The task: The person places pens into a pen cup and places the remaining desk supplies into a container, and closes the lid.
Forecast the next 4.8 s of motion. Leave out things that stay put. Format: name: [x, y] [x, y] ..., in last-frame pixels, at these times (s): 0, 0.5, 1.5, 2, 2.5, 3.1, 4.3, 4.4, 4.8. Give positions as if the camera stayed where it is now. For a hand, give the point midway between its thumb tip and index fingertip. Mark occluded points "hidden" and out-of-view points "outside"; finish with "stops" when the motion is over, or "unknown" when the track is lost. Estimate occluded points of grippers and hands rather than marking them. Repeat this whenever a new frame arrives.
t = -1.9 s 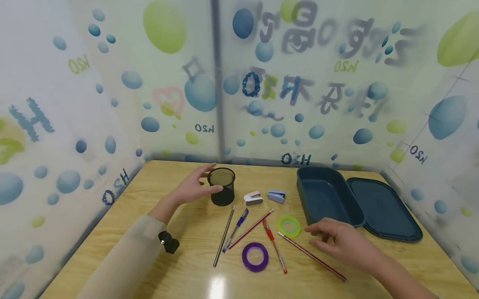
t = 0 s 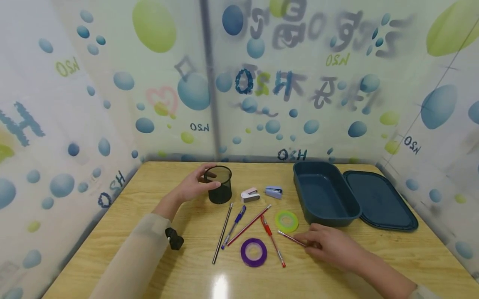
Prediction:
red pencil with white eraser: [309, 248] [306, 248] [282, 207] [262, 174] [250, 155] [234, 163] [229, 175] stops
right hand: [295, 246] [292, 247] [273, 200] [257, 169] [247, 151] [233, 158] [241, 178] [244, 183] [254, 202]

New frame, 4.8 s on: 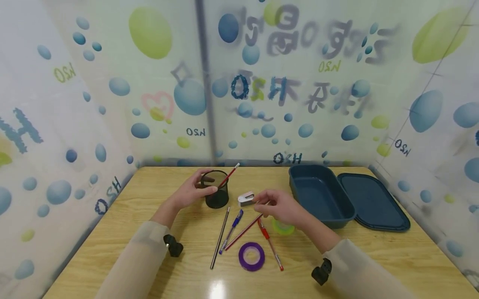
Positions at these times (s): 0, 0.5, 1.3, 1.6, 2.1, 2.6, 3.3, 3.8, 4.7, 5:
red capped pen: [270, 243] [270, 243] [271, 244] [273, 245] [281, 249] [289, 253] [292, 255] [292, 256] [287, 247] [281, 236]
right hand: [251, 205] [261, 229] [264, 245] [266, 246] [275, 250] [284, 255] [281, 253] [272, 251] [269, 238] [266, 224]

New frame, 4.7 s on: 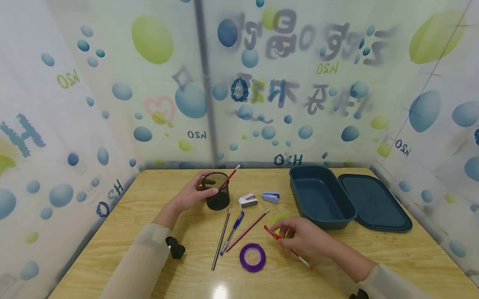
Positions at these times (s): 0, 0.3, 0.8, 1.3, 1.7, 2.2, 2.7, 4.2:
red capped pen: [288, 248] [282, 236] [268, 217] [256, 192] [244, 174] [235, 172] [231, 178] [222, 187]
right hand: [269, 238] [267, 225] [261, 207] [256, 183] [246, 168] [239, 165] [234, 172] [257, 206]

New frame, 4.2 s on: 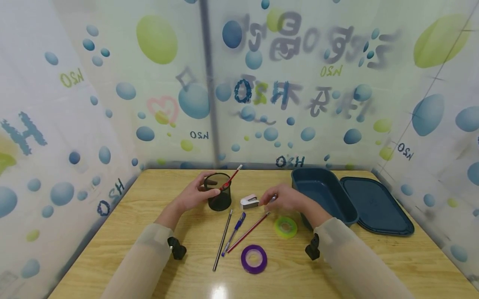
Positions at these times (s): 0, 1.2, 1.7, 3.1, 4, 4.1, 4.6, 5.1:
red pencil with white eraser: [249, 232] [250, 232] [250, 233] [256, 223] [255, 216] [255, 217] [260, 209] [259, 186]
right hand: [259, 207] [260, 219] [260, 220] [267, 206] [264, 199] [264, 198] [265, 190] [266, 171]

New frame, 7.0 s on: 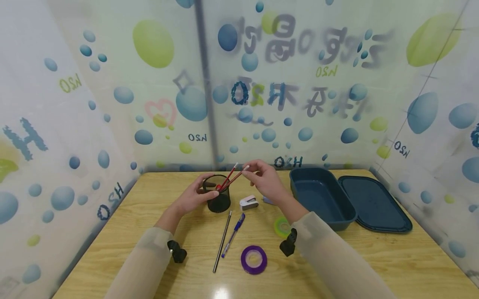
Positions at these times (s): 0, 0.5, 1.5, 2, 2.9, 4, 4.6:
right hand: [239, 170] [240, 164] [247, 176] [244, 194] [237, 219] [251, 225] [255, 227]

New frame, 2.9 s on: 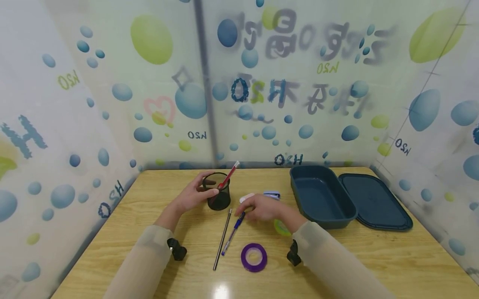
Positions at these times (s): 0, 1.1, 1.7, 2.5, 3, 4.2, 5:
blue capped pen: [234, 233] [240, 234] [241, 232] [247, 227] [252, 222] [249, 176] [233, 174]
right hand: [238, 217] [251, 223] [255, 225] [258, 216] [258, 208] [252, 164] [236, 164]

